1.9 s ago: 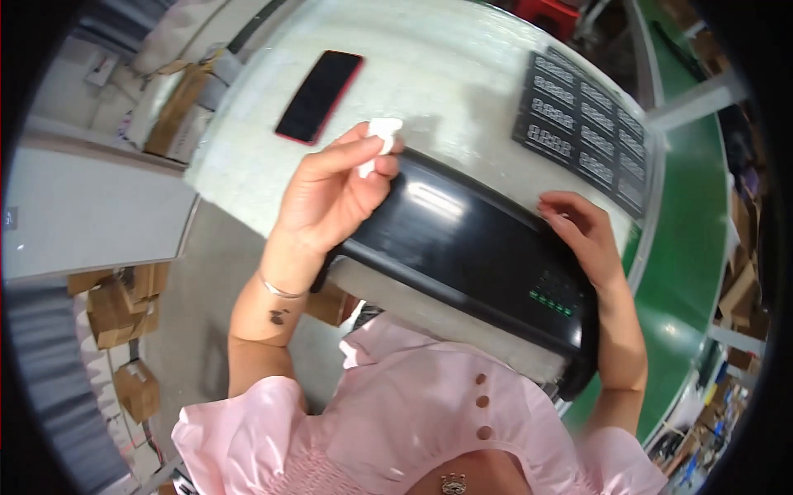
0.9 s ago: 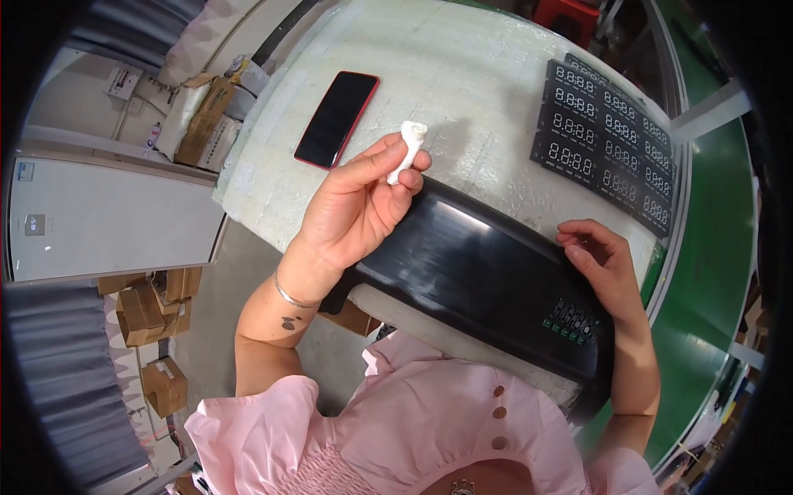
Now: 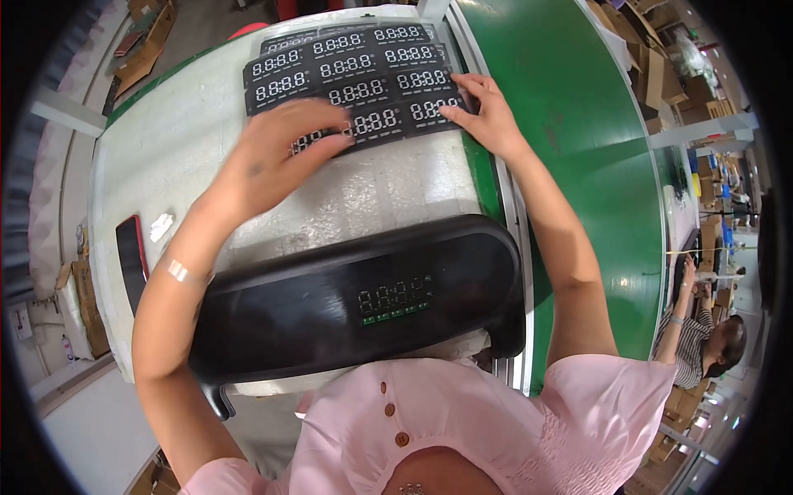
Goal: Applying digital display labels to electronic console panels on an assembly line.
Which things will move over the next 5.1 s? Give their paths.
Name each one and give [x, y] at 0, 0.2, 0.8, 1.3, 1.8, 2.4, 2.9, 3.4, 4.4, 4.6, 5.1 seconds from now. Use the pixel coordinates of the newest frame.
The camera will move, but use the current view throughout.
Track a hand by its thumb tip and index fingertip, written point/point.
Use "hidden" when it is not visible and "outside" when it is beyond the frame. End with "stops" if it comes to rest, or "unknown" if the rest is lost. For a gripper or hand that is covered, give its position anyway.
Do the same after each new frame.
sheet of black display labels: [353, 89] [349, 91] [354, 97] [356, 96] [354, 91] [354, 89] [352, 94] [352, 97] [312, 186] stops
black digital display label: [435, 111] [435, 111] [435, 111] [435, 111] [442, 119] [445, 117] [442, 127] [440, 129] [457, 187] [454, 184] [405, 284]
left hand: [337, 146]/[341, 117] [431, 134]/[433, 81] [442, 146]/[434, 91] [440, 135]/[432, 84] [436, 125]/[430, 81] [436, 119]/[428, 78] [412, 90]/[408, 70] [409, 90]/[408, 70] [470, 391]/[498, 353] [472, 386]/[487, 358] [430, 403]/[438, 384]
right hand: [446, 108]/[454, 76] [450, 116]/[462, 86] [478, 111]/[471, 96] [472, 113]/[466, 94] [475, 106]/[473, 78] [480, 100]/[472, 82] [472, 113]/[467, 97] [472, 116]/[469, 103] [500, 178]/[498, 161] [501, 170]/[499, 154] [459, 239]/[458, 210]

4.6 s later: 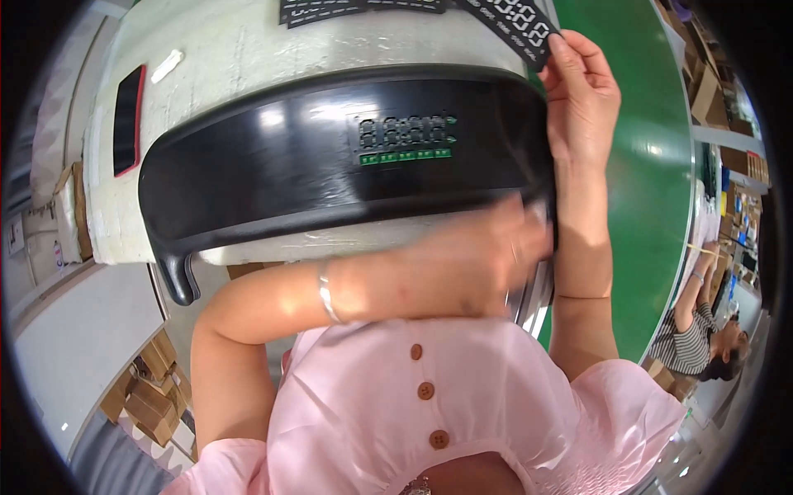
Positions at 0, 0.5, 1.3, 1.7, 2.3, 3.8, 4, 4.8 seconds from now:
black digital display label: [514, 22] [453, 98] [416, 131] stops
left hand: [491, 291]/[513, 259] [437, 301]/[453, 273] [390, 214]/[348, 89] [389, 214]/[346, 89] [392, 214]/[347, 89] [384, 222]/[342, 96] unknown
right hand: [560, 45]/[559, 32] [512, 85]/[514, 54] [470, 112]/[466, 94] unknown

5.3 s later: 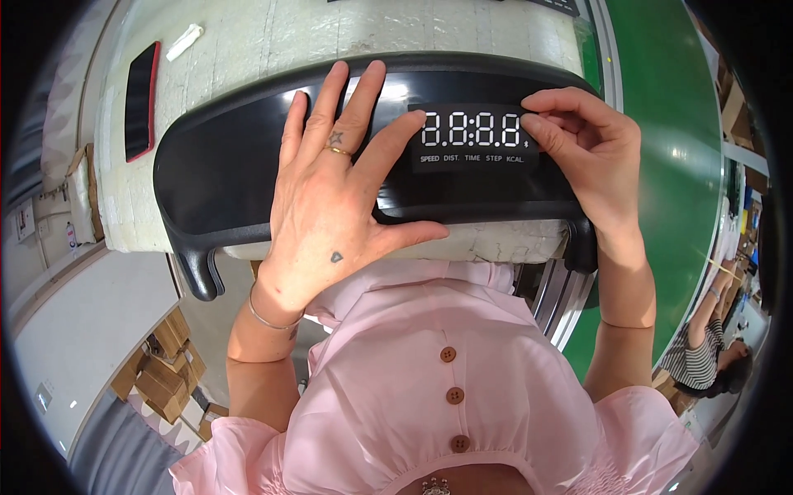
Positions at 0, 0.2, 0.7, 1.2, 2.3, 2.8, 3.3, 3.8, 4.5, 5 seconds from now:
black console panel: [372, 148] [372, 148] [372, 148] [372, 148] [450, 175] hidden [708, 166] hidden hidden hidden
black digital display label: [473, 136] [470, 140] [469, 142] [469, 144] [400, 157] [749, 230] hidden hidden hidden hidden
right hand: [526, 120]/[522, 100] [520, 121]/[522, 105] [516, 122]/[525, 112] [517, 119]/[527, 112] [361, 138]/[380, 96] unknown

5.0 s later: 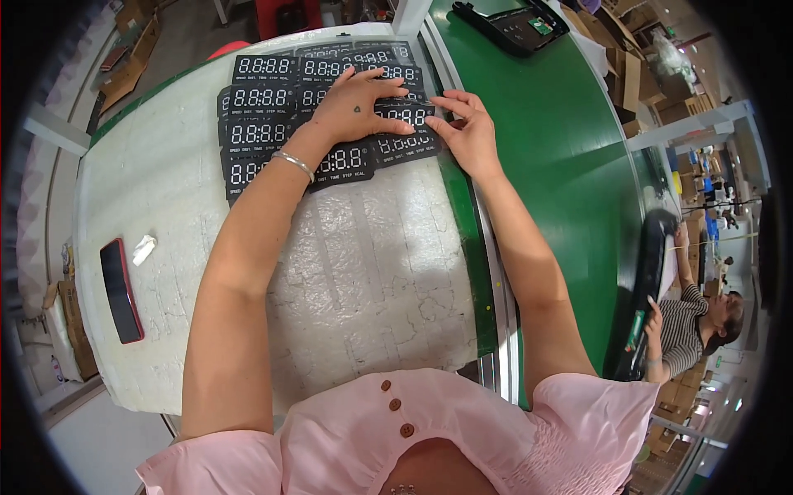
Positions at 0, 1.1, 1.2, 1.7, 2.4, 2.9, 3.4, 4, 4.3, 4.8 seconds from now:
black console panel: [514, 27] [514, 27] [514, 27] [533, 48] [516, 189] [302, 280] [291, 309] stops
black digital display label: [406, 119] [448, 84] [545, 54] [606, 114] [695, 292] [466, 244] [487, 226] [351, 336] [309, 352] [317, 350]
left hand: [409, 136]/[401, 93] [388, 85]/[389, 74] [388, 80]/[390, 73] [394, 101]/[390, 90] [423, 248]/[417, 213] [137, 354]/[144, 337] [480, 361]/[472, 307] [384, 413]/[379, 394] [331, 346]/[273, 283] [335, 344]/[278, 279]
right hand: [429, 120]/[432, 99] [473, 97]/[470, 100] [531, 76]/[524, 77] [515, 71]/[549, 62] [677, 244]/[677, 223] [512, 197]/[507, 199] [524, 199]/[521, 199] [428, 252]/[426, 209] [384, 272]/[373, 239] [388, 283]/[380, 250]

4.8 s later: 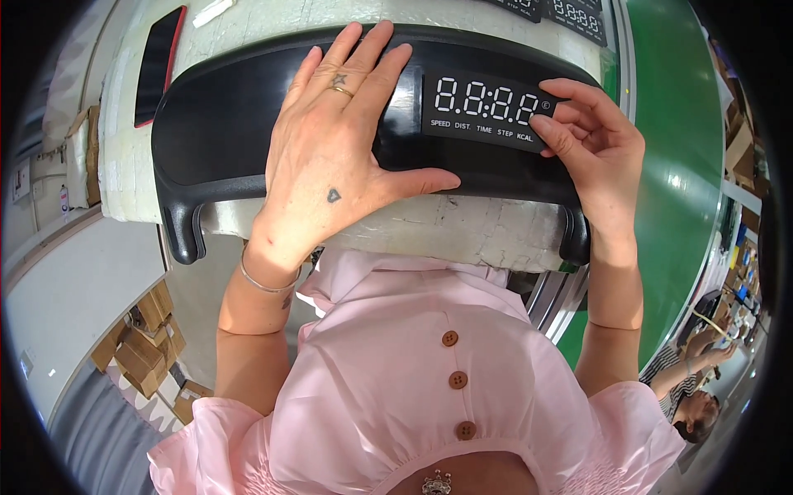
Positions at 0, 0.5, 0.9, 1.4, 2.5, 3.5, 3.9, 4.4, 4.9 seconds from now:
black console panel: [375, 118] [375, 118] [375, 118] [375, 118] [375, 118] [375, 118] [375, 118] [375, 118] [390, 126]
black digital display label: [487, 108] [491, 108] [489, 110] [490, 113] hidden [479, 120] [477, 122] [478, 120] [469, 116]
left hand: [428, 171]/[404, 51] [431, 172]/[404, 52] [432, 174]/[406, 50] [433, 180]/[407, 54] [429, 187]/[400, 58] [428, 193]/[414, 94] [426, 195]/[415, 95] [426, 193]/[415, 101] [407, 199]/[392, 153]

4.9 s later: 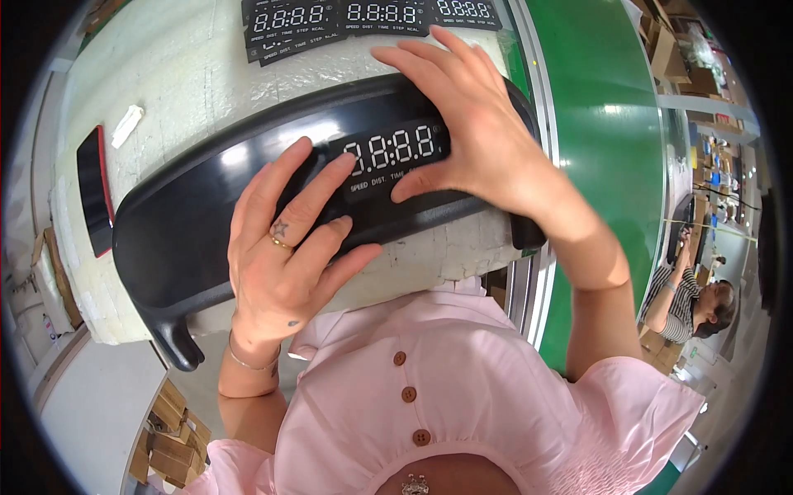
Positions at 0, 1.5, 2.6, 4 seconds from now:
black console panel: [325, 188] [649, 130] stops
sheet of black display labels: [362, 17] outside outside [343, 10]
left hand: [363, 252]/[334, 219] [464, 4]/outside [462, 8]/outside outside
right hand: [398, 179]/[384, 61] outside outside outside

